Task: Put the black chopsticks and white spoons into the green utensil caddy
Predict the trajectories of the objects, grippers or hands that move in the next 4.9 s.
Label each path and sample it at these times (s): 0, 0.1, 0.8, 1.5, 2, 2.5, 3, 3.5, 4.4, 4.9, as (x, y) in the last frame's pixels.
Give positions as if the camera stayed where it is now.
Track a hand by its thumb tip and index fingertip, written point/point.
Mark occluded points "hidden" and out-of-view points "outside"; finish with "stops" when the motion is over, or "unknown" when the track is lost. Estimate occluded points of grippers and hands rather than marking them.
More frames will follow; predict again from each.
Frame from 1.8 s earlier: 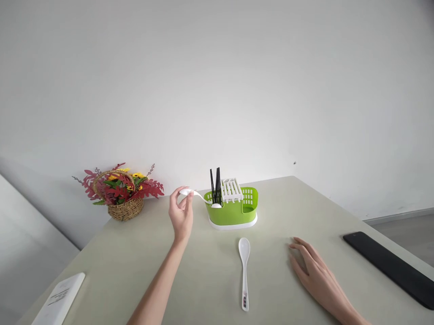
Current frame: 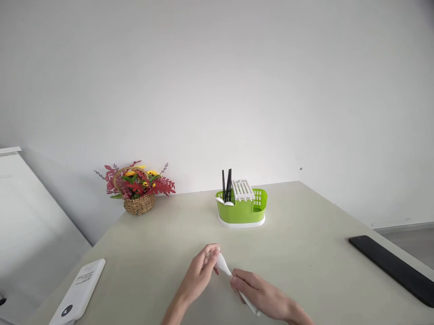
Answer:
green utensil caddy: (242, 208) (242, 208) (242, 208) (242, 208) (242, 208) (245, 208) (273, 198) stops
white spoon: (234, 280) (239, 278) (211, 187) (219, 198) hidden hidden hidden hidden hidden hidden
left hand: (218, 252)/(222, 250) (222, 258)/(230, 263) (199, 182)/(199, 188) (220, 187)/(215, 193) (205, 221)/(206, 234) (198, 282)/(196, 301) unknown
right hand: (233, 275)/(242, 294) (241, 277)/(249, 297) (281, 253)/(283, 270) (279, 252)/(282, 271) (264, 239)/(264, 230) (261, 222)/(258, 209) (287, 206)/(288, 196) (288, 243)/(290, 230) (285, 202)/(280, 189) (282, 198)/(276, 177)

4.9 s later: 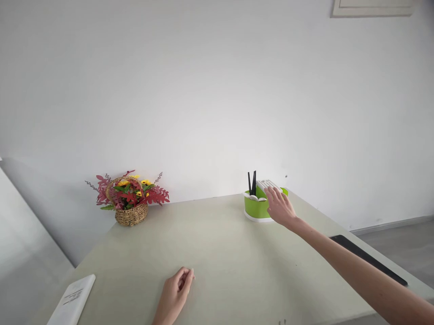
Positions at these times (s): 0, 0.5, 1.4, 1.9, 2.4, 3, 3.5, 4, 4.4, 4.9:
green utensil caddy: (263, 205) (267, 202) (267, 202) (259, 205) (230, 219) (229, 226) (227, 229) stops
bunch of black chopsticks: (252, 184) (252, 184) (252, 184) (252, 184) (252, 184) (215, 201) (196, 206) (172, 191) (179, 225) (178, 203)
left hand: (195, 271)/(192, 286) (192, 270)/(190, 286) (192, 253)/(184, 241) (192, 254)/(185, 242) (206, 195)/(201, 194) (211, 186)/(211, 191) (180, 183)/(179, 184) (144, 178)/(151, 177) (183, 200)/(178, 201) (164, 179)/(167, 186)
right hand: (271, 205)/(265, 186) (267, 237)/(268, 219) (278, 232)/(282, 214) (272, 232)/(272, 211) (246, 251)/(243, 223) (245, 261)/(241, 233) (243, 263)/(239, 235) stops

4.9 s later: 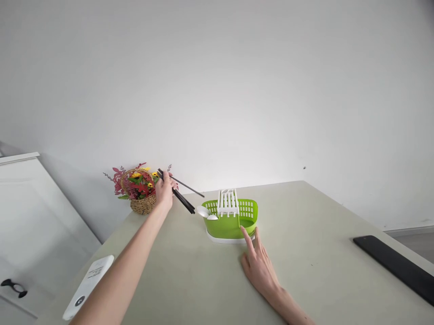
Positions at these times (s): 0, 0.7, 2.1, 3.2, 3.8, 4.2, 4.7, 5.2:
bunch of white spoons: (206, 214) (206, 214) (216, 215) (211, 212) (209, 214) (209, 202) (179, 211) (175, 250)
bunch of black chopsticks: (178, 193) (140, 264) (137, 277) stops
left hand: (167, 169)/(171, 176) (150, 219)/(150, 226) (210, 206)/(213, 209) (209, 205)/(205, 208) (213, 205)/(206, 209) (201, 189)/(194, 198) (172, 202)/(167, 212) (180, 235)/(169, 241)

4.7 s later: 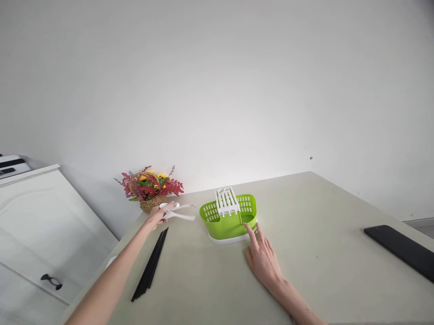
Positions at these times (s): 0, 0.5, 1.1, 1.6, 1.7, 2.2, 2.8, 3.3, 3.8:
green utensil caddy: (229, 219) (229, 219) (229, 219) (229, 219) (229, 219) (227, 219) (209, 217) (175, 210) (170, 211)
bunch of white spoons: (176, 211) (178, 247) (175, 253) (179, 253) (173, 250) stops
left hand: (175, 202)/(172, 212) (185, 233)/(175, 239) (186, 236)/(181, 238) (184, 232)/(185, 230) (184, 230)/(184, 227) (235, 218)/(229, 201) (212, 207)/(210, 197) (173, 202)/(171, 194) (191, 255)/(190, 241)
right hand: (254, 248)/(245, 226) (253, 249)/(247, 227) (253, 250)/(247, 227) (253, 250)/(247, 227) (253, 250)/(247, 227) (252, 251)/(247, 227) (242, 253)/(240, 228) (243, 256)/(237, 236) (240, 256)/(234, 236)

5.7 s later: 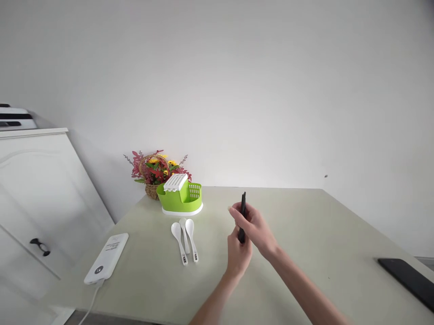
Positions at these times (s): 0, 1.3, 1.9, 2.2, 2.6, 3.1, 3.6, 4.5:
bunch of white spoons: (184, 239) (184, 239) (184, 239) (192, 236) (202, 232) (265, 239) (279, 238) (279, 248)
bunch of black chopsticks: (242, 219) (243, 241) (249, 251) stops
left hand: (253, 234)/(254, 232) (250, 270)/(247, 245) (191, 247)/(175, 243) (195, 234)/(184, 239) (199, 237)/(195, 241) (262, 243)/(259, 248) (275, 249)/(274, 255) (280, 256)/(275, 252)
right hand: (232, 209)/(235, 213) (244, 234)/(243, 227) (269, 260)/(265, 255) (270, 260)/(265, 256) (271, 259)/(266, 258) (276, 248)/(269, 247) (277, 238)/(278, 252) (287, 246)/(286, 238)

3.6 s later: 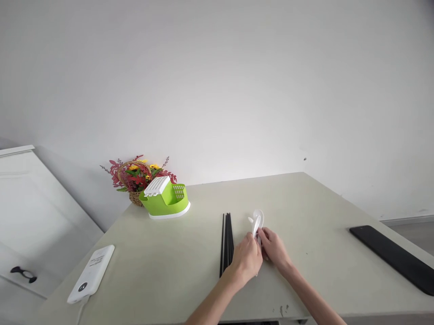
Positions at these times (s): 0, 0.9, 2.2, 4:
green utensil caddy: (165, 200) (165, 200) (222, 193) (237, 197)
bunch of white spoons: (256, 228) (260, 237) (258, 243) (258, 243)
left hand: (256, 239)/(256, 244) (262, 244)/(257, 241) (227, 181)/(224, 177) unknown
right hand: (257, 228)/(259, 241) (268, 233)/(268, 226) (281, 244)/(280, 231) (280, 245)/(278, 237)

